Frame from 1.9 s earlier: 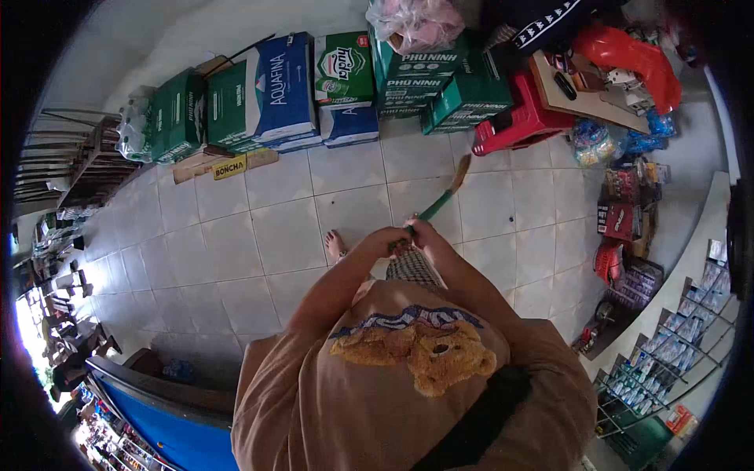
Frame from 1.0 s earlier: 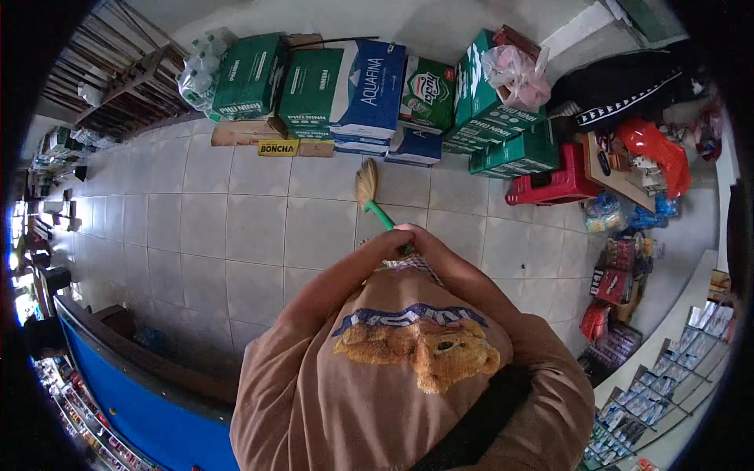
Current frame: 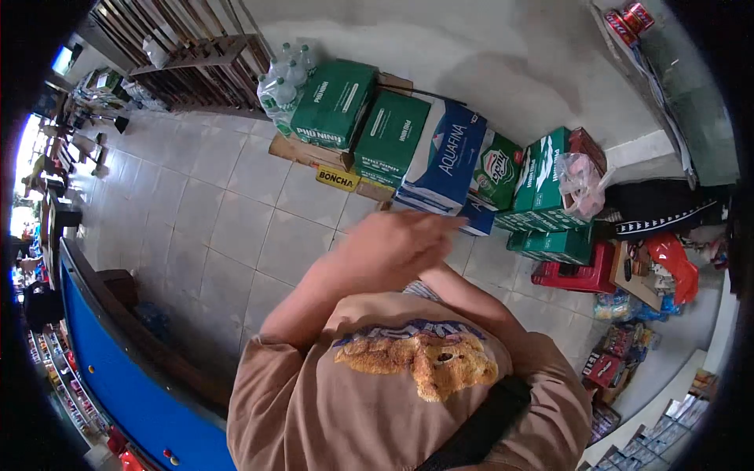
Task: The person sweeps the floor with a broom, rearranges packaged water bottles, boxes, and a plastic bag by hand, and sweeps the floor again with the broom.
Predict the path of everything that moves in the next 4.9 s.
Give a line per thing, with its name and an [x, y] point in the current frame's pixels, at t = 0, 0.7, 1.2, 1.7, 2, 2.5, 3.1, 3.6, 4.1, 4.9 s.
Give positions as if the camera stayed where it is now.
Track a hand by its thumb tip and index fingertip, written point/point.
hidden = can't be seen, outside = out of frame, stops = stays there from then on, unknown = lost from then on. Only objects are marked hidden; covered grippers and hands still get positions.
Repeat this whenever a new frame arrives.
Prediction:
straw broom with green handle: [443, 255] [383, 218] [332, 169] [235, 152] [221, 157] [244, 158] [254, 165] [266, 134] stops
left hand: [436, 256]/[450, 233] [130, 371]/[118, 313] [330, 160]/[335, 169] [255, 155]/[257, 165] [239, 159]/[235, 166] [257, 172]/[261, 174] [257, 171]/[256, 171] [305, 115]/[299, 106] [311, 124]/[303, 114] [297, 113]/[306, 124]
right hand: [387, 242]/[382, 245] [374, 206]/[372, 209] [315, 178]/[305, 177] [231, 142]/[227, 152] [299, 142]/[292, 147] [367, 150]/[371, 154] [338, 127]/[340, 132] [337, 118]/[351, 130] [342, 124]/[360, 124] [359, 125]/[356, 133]

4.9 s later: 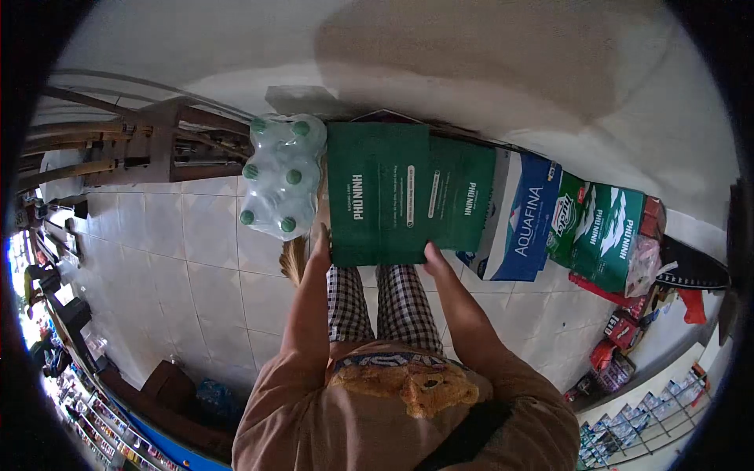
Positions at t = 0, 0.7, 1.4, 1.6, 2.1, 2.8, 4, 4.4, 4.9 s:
green Phu Ninh cardboard box: [378, 193] [383, 192] [382, 186] [386, 189] [386, 187] [391, 207] [460, 224] [473, 221] [466, 212]
left hand: [320, 224]/[335, 225] [328, 222]/[339, 220] [325, 211]/[341, 209] [324, 214]/[337, 208] [327, 213]/[336, 212] [349, 248]/[343, 230] [431, 264]/[415, 234] [448, 256]/[436, 228] [438, 244]/[429, 219]

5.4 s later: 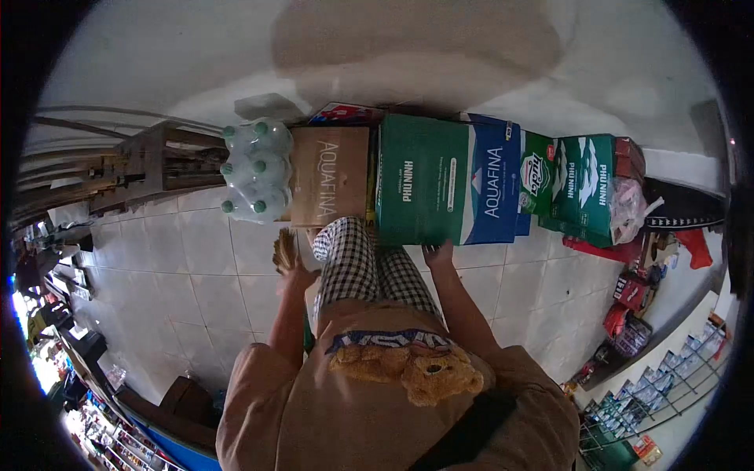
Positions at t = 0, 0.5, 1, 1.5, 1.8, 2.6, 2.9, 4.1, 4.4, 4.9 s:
straw broom with green handle: [299, 290] [289, 294] [240, 250] [202, 256] [264, 268] [296, 277] [374, 292] [431, 307] [406, 301] [373, 303]
multicolored checkered cloth: hidden hidden hidden hidden hidden hidden hidden [246, 460] [246, 460] outside
left hand: [319, 271]/[302, 256] [292, 364]/[292, 363] [233, 326]/[232, 333] [198, 314]/[200, 317] [247, 359]/[244, 361] [289, 362]/[287, 366] [299, 373]/[295, 378] [384, 420]/[386, 422] [367, 415]/[372, 415] [273, 458]/[274, 452]
right hand: [450, 232]/[439, 230] [424, 239]/[412, 243] [326, 282]/[325, 286] [255, 353]/[263, 352] [265, 335]/[266, 342] [274, 342]/[272, 344] [313, 341]/[311, 341] [388, 362]/[384, 367] [380, 382]/[377, 385] [375, 377]/[373, 381]

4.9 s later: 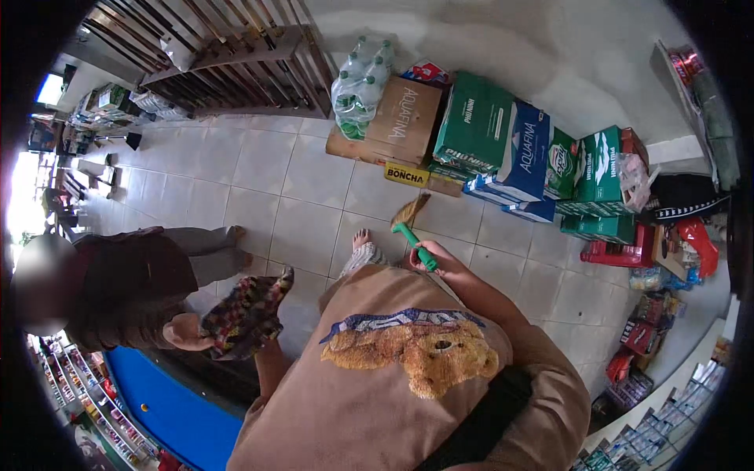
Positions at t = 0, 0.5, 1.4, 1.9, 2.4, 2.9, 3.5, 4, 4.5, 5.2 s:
straw broom with green handle: [409, 235] [401, 221] [443, 235] [537, 273] [523, 261] [495, 222] [552, 242] [511, 196] [467, 209] [552, 268]
multicolored checkered cloth: [247, 313] [333, 229] [390, 224] [444, 255] [475, 274] [477, 274] [489, 157] [485, 133] stops
left hand: [254, 314]/[261, 305] [344, 221]/[344, 216] [386, 209]/[403, 215] [452, 252]/[448, 249] [522, 257]/[511, 272] [516, 251]/[511, 260] [502, 129]/[498, 132] [509, 211]/[508, 226] [465, 228]/[461, 232] [557, 284]/[557, 291]
right hand: [417, 244]/[414, 248] [409, 233]/[405, 239] [474, 260]/[472, 265] [528, 288]/[526, 290] [518, 255]/[513, 256] [510, 253]/[508, 258] [549, 249]/[548, 253] [526, 205]/[521, 207] [486, 219]/[480, 225] [549, 278]/[542, 281]

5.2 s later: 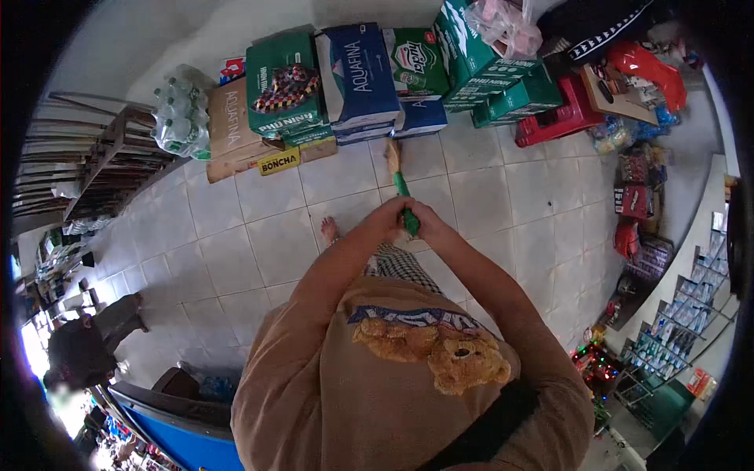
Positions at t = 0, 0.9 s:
straw broom with green handle: [401, 186] [341, 228]
left hand: [415, 204]/[422, 211] [386, 210]/[393, 215]
right hand: [406, 199]/[399, 207] [384, 213]/[382, 217]

